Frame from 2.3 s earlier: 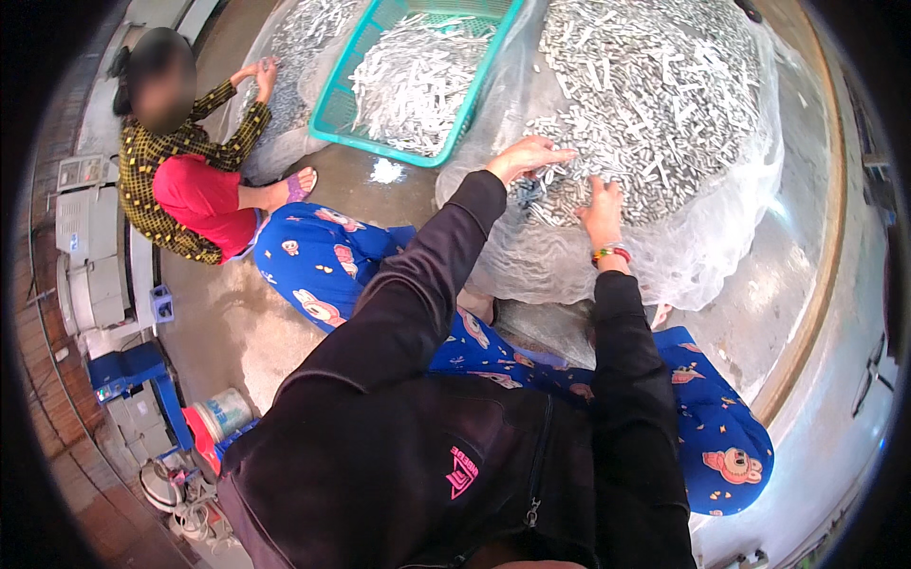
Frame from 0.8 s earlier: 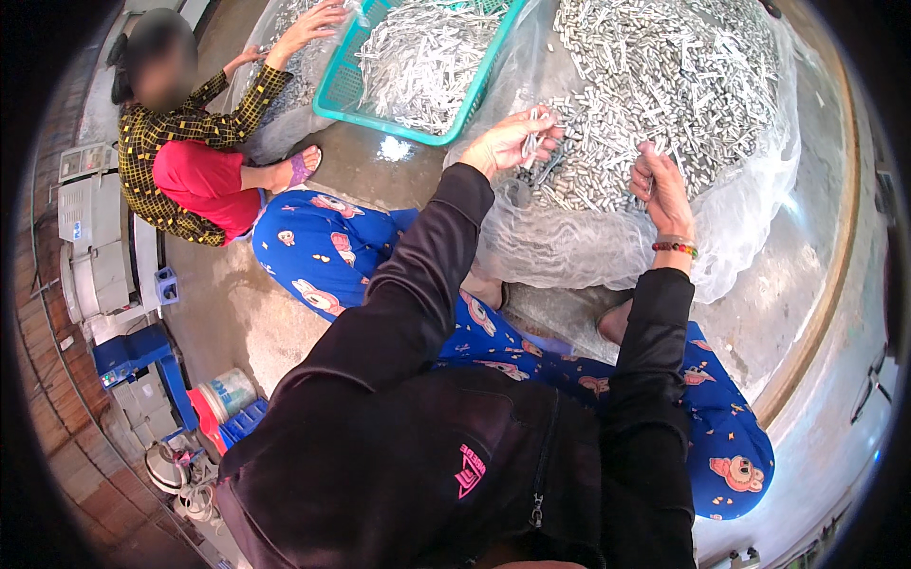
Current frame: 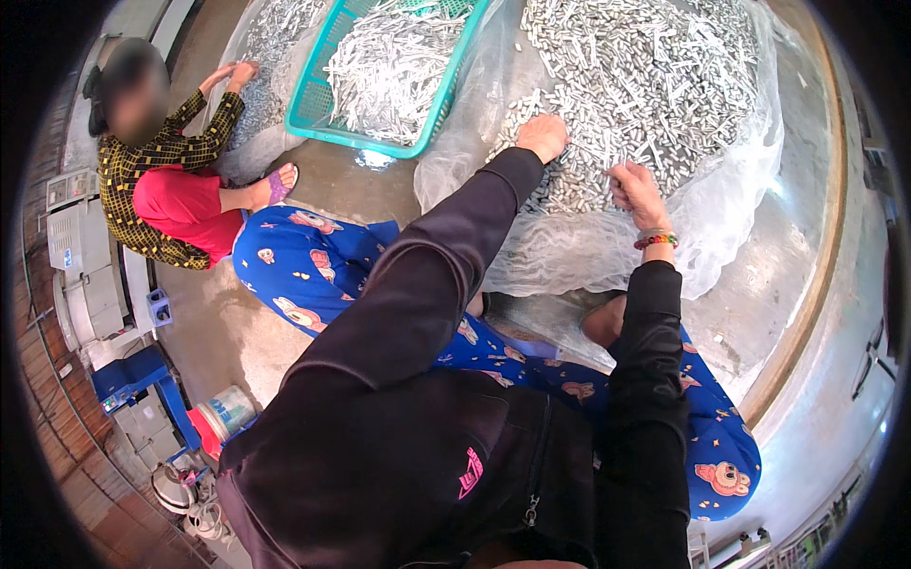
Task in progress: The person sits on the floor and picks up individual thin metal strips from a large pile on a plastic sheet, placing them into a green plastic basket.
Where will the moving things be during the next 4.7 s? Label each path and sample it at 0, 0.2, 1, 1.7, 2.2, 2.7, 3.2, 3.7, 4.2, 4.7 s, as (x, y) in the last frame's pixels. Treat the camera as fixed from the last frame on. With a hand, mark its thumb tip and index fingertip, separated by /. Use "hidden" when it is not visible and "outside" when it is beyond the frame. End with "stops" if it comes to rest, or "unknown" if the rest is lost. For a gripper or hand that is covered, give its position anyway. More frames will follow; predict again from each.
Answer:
bunch of thin metal strips: hidden hidden (534, 117) (548, 136) (557, 149) hidden hidden hidden hidden hidden
few thin metal strips: (613, 174) (644, 165) (642, 170) (629, 160) (620, 152) hidden hidden hidden hidden hidden
bunch of thin metal strips: hidden hidden hidden hidden hidden hidden hidden (577, 115) (556, 107) (538, 100)
left hand: (573, 140)/(554, 133) (586, 126)/(574, 114) (550, 106)/(551, 119) (578, 142)/(564, 133) (554, 115)/(569, 125) (432, 23)/(450, 20) (530, 213)/(537, 204) (576, 127)/(575, 121) (591, 195)/(589, 177) (536, 104)/(522, 102)
right hand: (616, 169)/(617, 179) (654, 170)/(649, 169) (640, 153)/(637, 143) (608, 172)/(631, 172) (618, 124)/(613, 145) (652, 113)/(665, 107) (569, 217)/(588, 201) (647, 195)/(639, 189) (646, 138)/(659, 145) (585, 167)/(605, 170)

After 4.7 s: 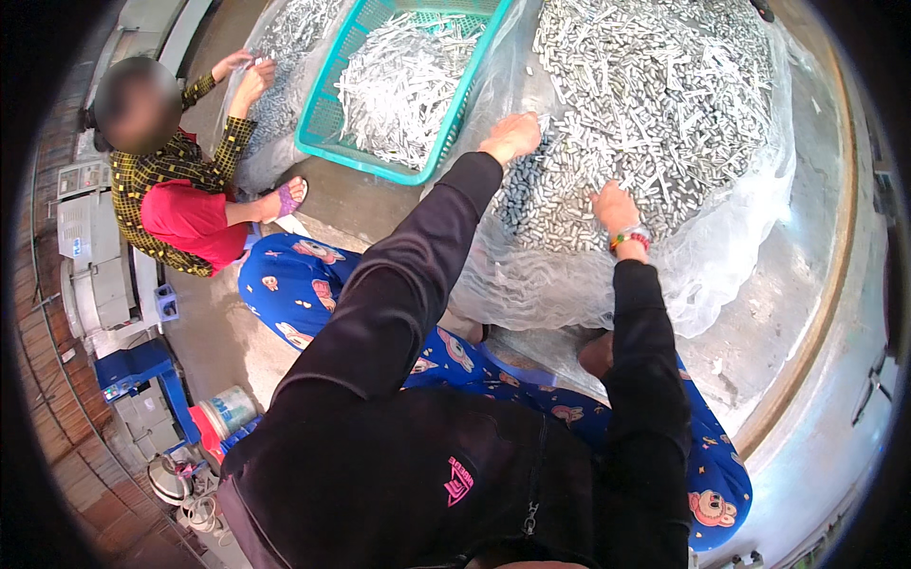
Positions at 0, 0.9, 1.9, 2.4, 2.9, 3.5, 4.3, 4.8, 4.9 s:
bunch of thin metal strips: (542, 124) (570, 136) (589, 231) (605, 190) (619, 153) hidden hidden (576, 169) (586, 176)
left hand: (540, 128)/(527, 125) (566, 147)/(567, 157) (578, 233)/(576, 225) (596, 184)/(591, 170) (612, 168)/(612, 150) (591, 169)/(577, 155) (598, 198)/(590, 195) (585, 130)/(600, 145) (585, 134)/(611, 155)
right hand: (589, 194)/(609, 196) (579, 221)/(589, 218) (675, 219)/(673, 226) (614, 222)/(625, 222) (603, 233)/(618, 229) (616, 221)/(629, 222) (621, 188)/(635, 185) (650, 176)/(645, 184) (635, 178)/(637, 186)

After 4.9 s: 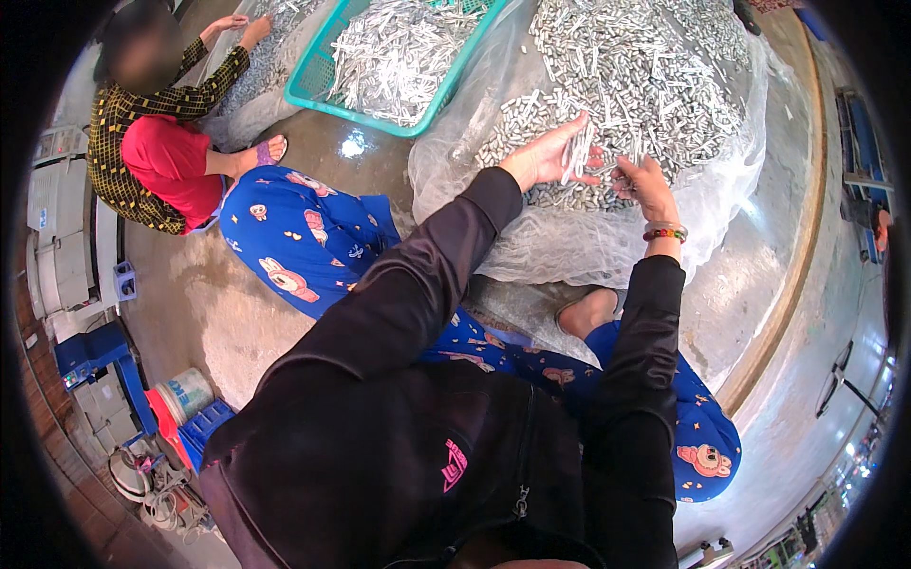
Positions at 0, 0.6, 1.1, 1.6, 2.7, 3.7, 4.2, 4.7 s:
bunch of thin metal strips: hidden hidden hidden (552, 144) (542, 115) (542, 125) (571, 120) (536, 112)
left hand: (582, 114)/(600, 136) (443, 24)/(473, 29) (560, 209)/(563, 206) (551, 159)/(540, 165) (559, 107)/(548, 111) (545, 136)/(538, 130) (571, 128)/(568, 124) (542, 132)/(532, 115)
right hand: (620, 157)/(620, 165) (634, 164)/(632, 143) (618, 150)/(623, 144) (576, 152)/(585, 152) (667, 158)/(660, 177) (559, 191)/(571, 185) (610, 164)/(617, 186) (562, 152)/(583, 158)

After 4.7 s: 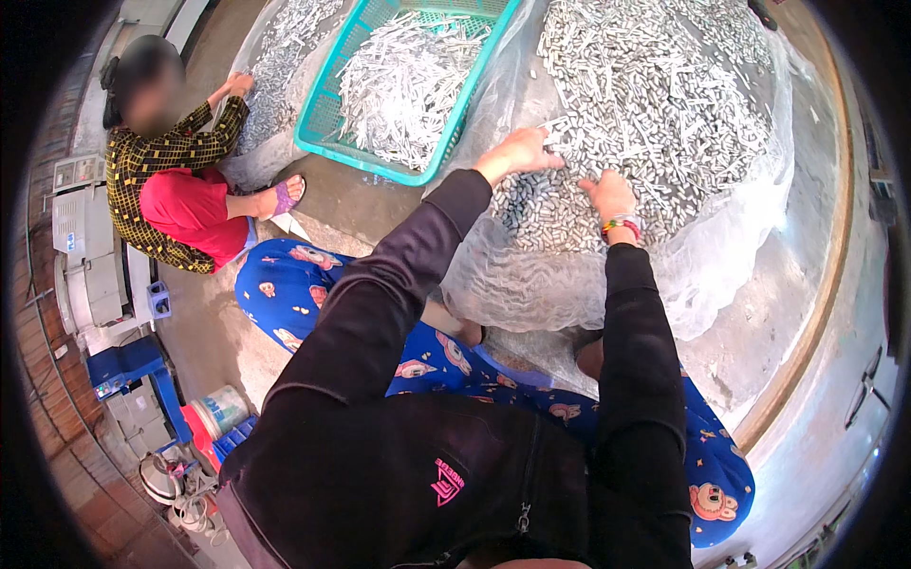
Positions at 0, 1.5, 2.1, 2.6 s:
bunch of thin metal strips: (551, 138) hidden (581, 131) (603, 168)
left hand: (558, 161)/(547, 141) (575, 177)/(563, 166) (586, 146)/(571, 148) (601, 182)/(589, 171)
right hand: (581, 179)/(604, 183) (642, 181)/(645, 202) (616, 211)/(624, 215) (638, 163)/(647, 179)

